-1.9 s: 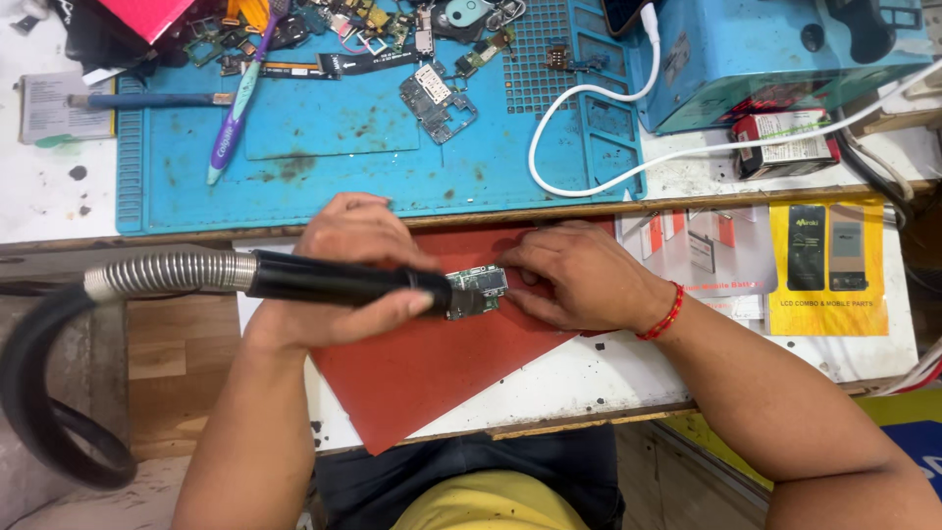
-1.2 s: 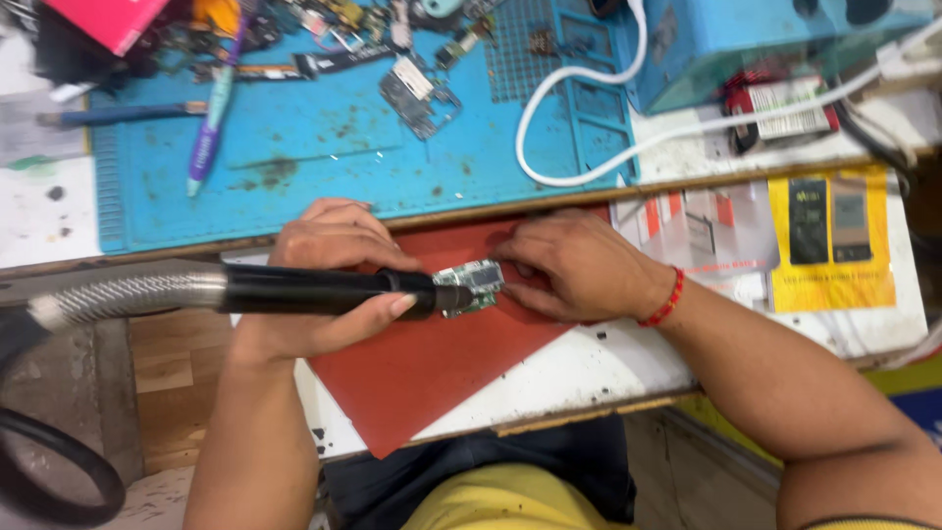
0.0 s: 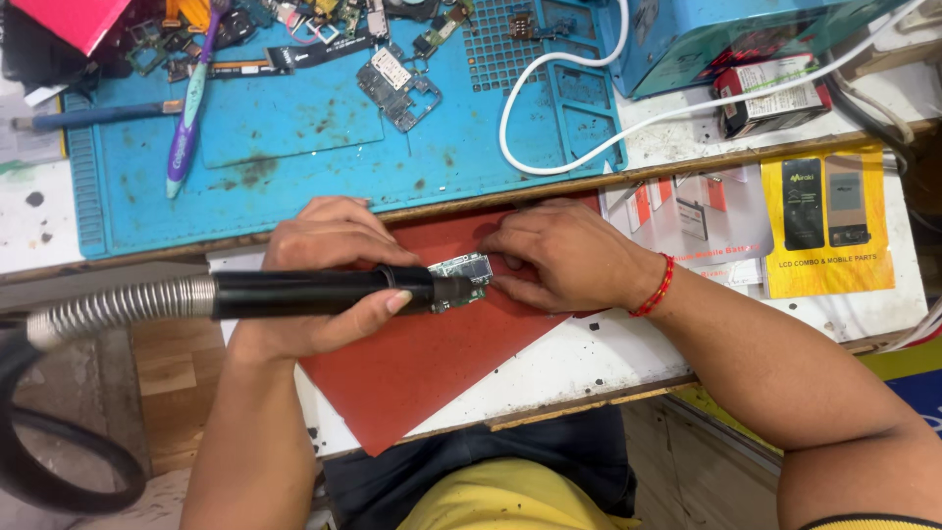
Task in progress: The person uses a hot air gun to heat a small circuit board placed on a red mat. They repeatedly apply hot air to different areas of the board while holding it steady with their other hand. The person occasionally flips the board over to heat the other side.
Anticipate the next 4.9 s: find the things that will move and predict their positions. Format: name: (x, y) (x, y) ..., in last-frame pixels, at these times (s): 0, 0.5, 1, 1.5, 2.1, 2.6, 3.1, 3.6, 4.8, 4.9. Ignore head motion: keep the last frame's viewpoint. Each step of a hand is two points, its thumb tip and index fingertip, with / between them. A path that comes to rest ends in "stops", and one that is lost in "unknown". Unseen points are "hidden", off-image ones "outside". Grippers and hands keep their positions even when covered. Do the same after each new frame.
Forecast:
black hot air gun: (309, 293) (295, 283) (301, 391) (315, 406) (298, 405) (292, 428) (272, 398) (288, 372) (332, 389) (321, 375)
small green circuit board: (461, 278) (459, 287) (453, 294) (448, 301) (453, 320) (452, 300) (441, 294) (443, 275) (457, 284) (455, 283)
left hand: (407, 308)/(406, 265) (390, 281)/(391, 243) (357, 357)/(356, 318) (373, 374)/(373, 335) (338, 362)/(342, 337) (338, 380)/(356, 341) (307, 356)/(327, 309) (322, 330)/(327, 297) (395, 361)/(387, 326) (385, 351)/(381, 321)
right hand: (498, 288)/(484, 253) (497, 287)/(483, 253) (496, 291)/(468, 263) (484, 292)/(463, 267) (483, 322)/(461, 286) (487, 299)/(472, 262) (483, 289)/(465, 252) (479, 282)/(467, 245) (500, 284)/(485, 254) (498, 286)/(481, 255)

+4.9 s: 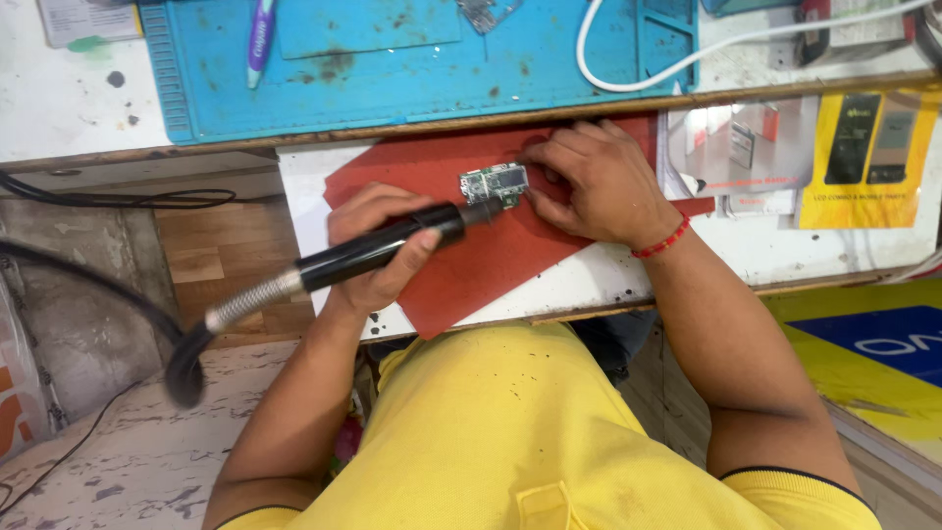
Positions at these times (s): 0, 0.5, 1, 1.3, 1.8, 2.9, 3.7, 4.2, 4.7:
black hot air gun: (374, 250) (347, 231) (351, 230) (352, 237) (353, 228) (370, 243) (361, 230) (344, 218) (352, 228)
left hand: (435, 236)/(429, 210) (408, 227)/(411, 196) (417, 225)/(417, 199) (410, 217)/(401, 191) (404, 201)/(396, 180) (435, 235)/(428, 201) (421, 204)/(412, 179) (399, 193)/(391, 171) (409, 203)/(401, 181)

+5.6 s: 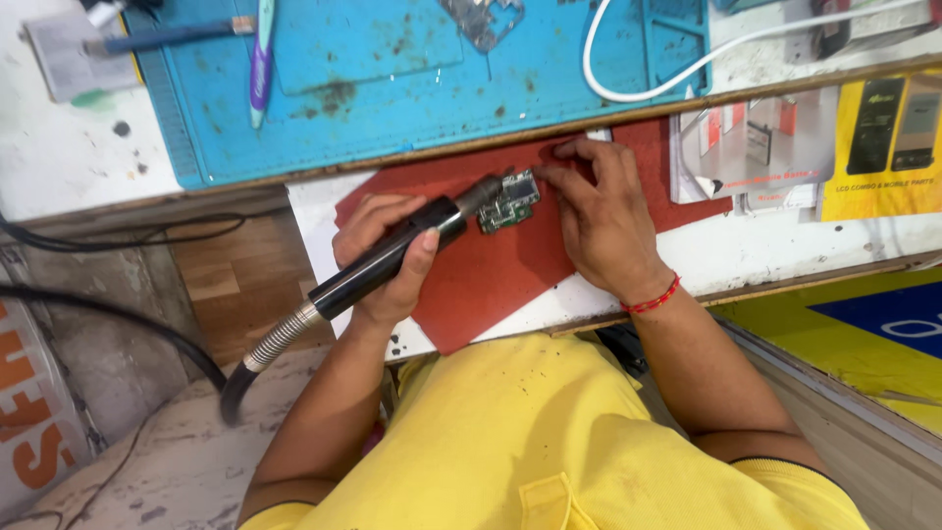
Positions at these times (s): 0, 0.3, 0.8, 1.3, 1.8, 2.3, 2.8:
left hand: (431, 236)/(421, 206) (450, 244)/(438, 215) (450, 250)/(444, 224) (442, 244)/(431, 215) (411, 228)/(407, 200) (424, 240)/(414, 204) (435, 248)/(431, 221)
right hand: (562, 191)/(538, 168) (558, 197)/(541, 168) (557, 199)/(541, 168) (557, 204)/(540, 169) (549, 210)/(535, 171) stops

